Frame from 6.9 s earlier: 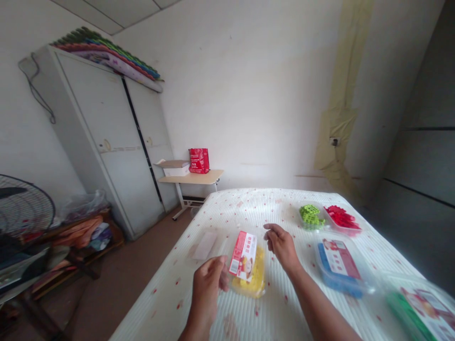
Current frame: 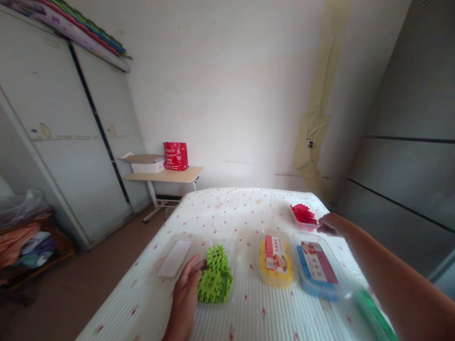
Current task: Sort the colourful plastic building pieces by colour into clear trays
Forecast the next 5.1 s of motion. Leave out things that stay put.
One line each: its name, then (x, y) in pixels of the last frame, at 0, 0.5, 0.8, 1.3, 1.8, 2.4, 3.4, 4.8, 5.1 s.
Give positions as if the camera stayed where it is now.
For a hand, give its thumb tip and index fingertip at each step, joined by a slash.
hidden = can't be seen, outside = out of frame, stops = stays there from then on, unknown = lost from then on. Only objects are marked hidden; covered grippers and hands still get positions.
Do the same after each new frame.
clear tray of yellow pieces: (276, 261) (276, 261) (276, 261) (276, 261) (276, 261) (277, 260) (292, 211) hidden (311, 214)
clear lid with red label: (275, 254) (275, 254) (275, 254) (275, 254) (275, 252) (276, 252) (294, 204) hidden (312, 209)
clear tray of lime green pieces: (216, 277) (204, 287) (198, 294) stops
clear tray of red pieces: hidden (236, 215) (224, 222) stops
lidded tray of blue pieces: (318, 267) (318, 267) (318, 267) (313, 258) (339, 240) (344, 247) (343, 258) stops
left hand: (198, 271)/(198, 258) (187, 278)/(183, 260) (178, 285)/(178, 267) (253, 276)/(254, 253) (272, 270)/(267, 249) (274, 268)/(267, 249) (255, 277)/(252, 265) unknown

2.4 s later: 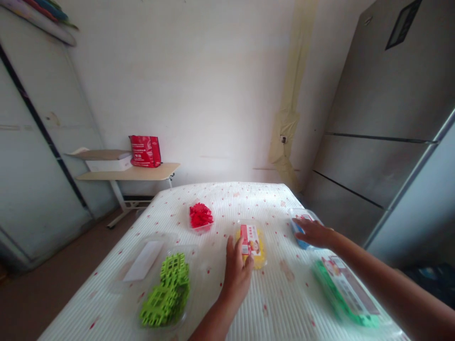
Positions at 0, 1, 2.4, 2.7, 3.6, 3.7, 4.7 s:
clear tray of yellow pieces: (251, 247) (267, 202) hidden (283, 202) stops
clear lid with red label: (250, 241) (268, 195) hidden (284, 198) stops
clear tray of lime green pieces: (168, 291) (168, 291) (168, 291) (168, 291) (205, 304) (205, 305) (212, 310)
clear lid with red label: (144, 260) (144, 260) (144, 260) (144, 260) (144, 263) (143, 261) (147, 252)
left hand: (248, 255)/(242, 239) (229, 266)/(228, 255) unknown
right hand: (296, 233)/(292, 220) (270, 206)/(268, 205) (258, 200)/(257, 203) (225, 217)/(224, 221) (227, 272)/(218, 256) (228, 272)/(222, 256) (239, 236)/(237, 230)

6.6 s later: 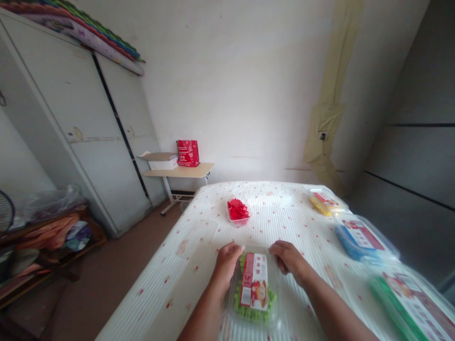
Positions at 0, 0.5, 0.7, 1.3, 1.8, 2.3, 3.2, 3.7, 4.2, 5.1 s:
clear tray of lime green pieces: (255, 292) (255, 292) (255, 292) (255, 292) (287, 240) (288, 236) (304, 206) stops
clear lid with red label: (255, 281) (256, 282) (256, 283) (256, 283) (288, 232) (289, 229) (304, 200) stops
clear tray of red pieces: (238, 211) (238, 211) (238, 211) (238, 211) (238, 211) (238, 211) (238, 211) (238, 210) (249, 250) (249, 256)
plain clear lid: hidden hidden hidden (196, 240) (196, 240) (196, 240) (196, 240) (196, 240) (196, 240) (190, 227)
left hand: (244, 247)/(240, 254) (243, 248)/(240, 253) (243, 249)/(240, 254) (243, 258)/(240, 267) (251, 279)/(247, 257) (273, 249)/(281, 234) (296, 220)/(299, 205) (242, 221)/(245, 220) (248, 275)/(254, 272) (184, 241)/(187, 236)
right hand: (272, 249)/(275, 257) (272, 250)/(276, 255) (272, 251)/(275, 255) (271, 266)/(278, 270) (307, 229)/(310, 229) (314, 288)/(311, 296) (312, 294)/(309, 299) unknown

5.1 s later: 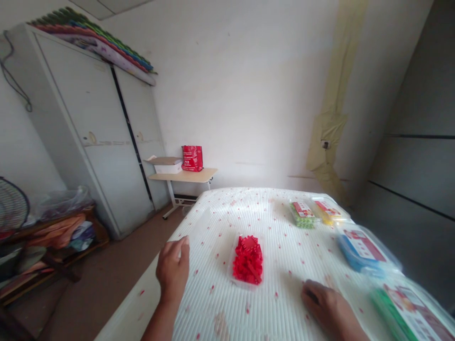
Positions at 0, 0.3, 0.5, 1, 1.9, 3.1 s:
plain clear lid: (192, 230) (230, 243) (245, 254) (248, 258) stops
left hand: (186, 243)/(189, 238) (207, 240)/(211, 241) (223, 251)/(227, 256) (231, 242)/(225, 251) (238, 231)/(238, 236) (235, 256)/(227, 264)
right hand: (305, 291)/(308, 305) (291, 251)/(287, 246) (269, 229)/(266, 225) (262, 231)/(259, 233) unknown

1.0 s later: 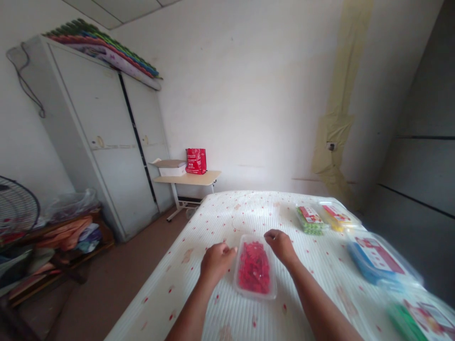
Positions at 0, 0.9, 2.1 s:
left hand: (237, 249)/(231, 259) (244, 238)/(243, 243) (242, 265)/(232, 273)

